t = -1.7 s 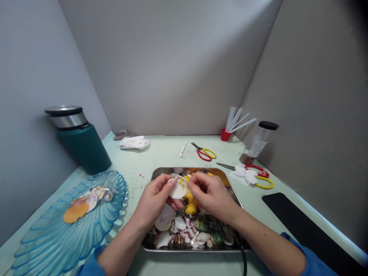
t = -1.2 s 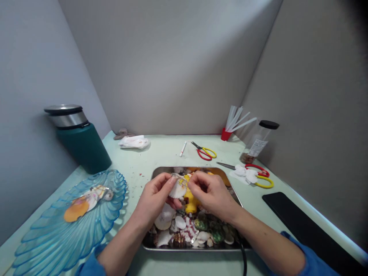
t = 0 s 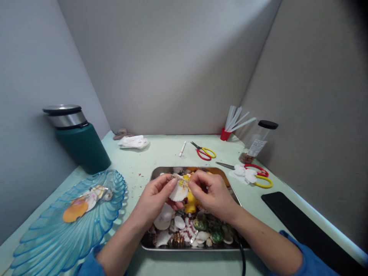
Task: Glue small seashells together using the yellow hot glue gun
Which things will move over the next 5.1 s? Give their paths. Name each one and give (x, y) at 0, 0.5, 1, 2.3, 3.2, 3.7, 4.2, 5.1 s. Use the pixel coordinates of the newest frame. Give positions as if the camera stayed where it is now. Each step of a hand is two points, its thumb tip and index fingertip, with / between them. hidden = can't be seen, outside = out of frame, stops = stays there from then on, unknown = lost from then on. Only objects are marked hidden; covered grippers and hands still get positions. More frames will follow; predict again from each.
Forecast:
white scallop shell with metal clip: (179, 189) (179, 190) (180, 192) (180, 190) (173, 184) (171, 182) stops
yellow hot glue gun: (190, 201) (190, 201) (190, 201) (190, 201) (190, 199) (206, 176) (204, 181) (202, 187)
left hand: (180, 181)/(182, 183) (180, 182)/(183, 184) (180, 182)/(181, 180) (176, 180)/(177, 183) (173, 176)/(172, 178) (167, 173)/(168, 175) (168, 173)/(166, 176) (166, 172)/(164, 176)
right hand: (193, 184)/(195, 192) (193, 186)/(195, 193) (193, 185)/(195, 192) (193, 185)/(196, 192) (192, 198)/(199, 192) (209, 182)/(203, 175) (200, 197)/(194, 187) (198, 200)/(200, 200)

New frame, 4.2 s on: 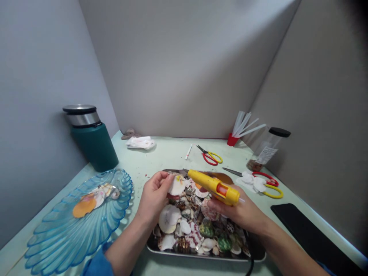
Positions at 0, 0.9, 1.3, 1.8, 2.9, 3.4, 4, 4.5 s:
yellow hot glue gun: (213, 186) (210, 192) (211, 192) (210, 194) stops
right hand: (209, 202)/(202, 192) (206, 206)/(208, 205) (207, 205)/(211, 206) (206, 206)/(210, 207) (206, 207)/(209, 208) stops

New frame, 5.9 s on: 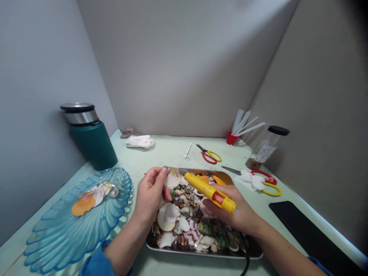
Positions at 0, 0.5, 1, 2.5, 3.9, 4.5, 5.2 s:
yellow hot glue gun: (210, 192) (209, 193) (210, 192) (206, 197) (207, 195) (206, 199) (205, 199)
left hand: (167, 169)/(168, 175) (170, 171)/(171, 177) (169, 170)/(170, 177) (176, 174)/(175, 181) (168, 170)/(169, 177) (170, 171)/(169, 177) (173, 173)/(172, 178)
right hand: (206, 202)/(208, 202) (206, 204)/(207, 203) (207, 201)/(208, 202) (207, 208)/(201, 202) (208, 205)/(204, 201) (205, 208)/(199, 196) (205, 207)/(199, 199)

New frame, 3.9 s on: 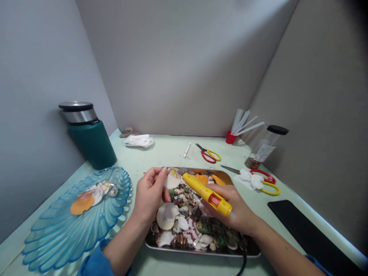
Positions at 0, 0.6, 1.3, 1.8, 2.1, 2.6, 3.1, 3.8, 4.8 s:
left hand: (168, 169)/(168, 176) (170, 170)/(168, 176) (172, 172)/(171, 178) (175, 173)/(174, 179) (172, 171)/(170, 177) (170, 170)/(167, 175) (170, 171)/(166, 174) stops
right hand: (207, 204)/(203, 200) (205, 207)/(198, 195) (204, 206)/(198, 198) (205, 208)/(198, 199) (205, 206)/(197, 197) (204, 206)/(198, 196) stops

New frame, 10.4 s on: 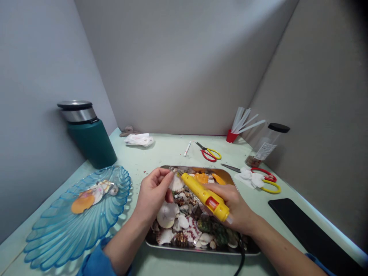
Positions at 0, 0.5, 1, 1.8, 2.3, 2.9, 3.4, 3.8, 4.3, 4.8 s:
white scallop shell with metal clip: (176, 182) (177, 183) (171, 176) (189, 192) (191, 196) (192, 198) (193, 199) (192, 201) (193, 204) (196, 202)
yellow hot glue gun: (205, 196) (204, 198) (202, 191) (200, 208) stops
left hand: (176, 173)/(172, 176) (178, 174)/(174, 177) (167, 169)/(166, 172) (188, 184)/(184, 186) (190, 186)/(190, 189) (191, 189)/(191, 192) (191, 188)/(191, 192) (190, 189)/(190, 193) (188, 193)/(191, 196) (190, 201)/(197, 197)
right hand: (205, 205)/(198, 194) (205, 207)/(197, 195) (206, 204)/(198, 191) (202, 198)/(201, 198) (203, 199)/(204, 205) (204, 200)/(207, 209) (205, 198)/(203, 207) (206, 201)/(206, 209) (207, 212)/(208, 215) (210, 206)/(211, 212)

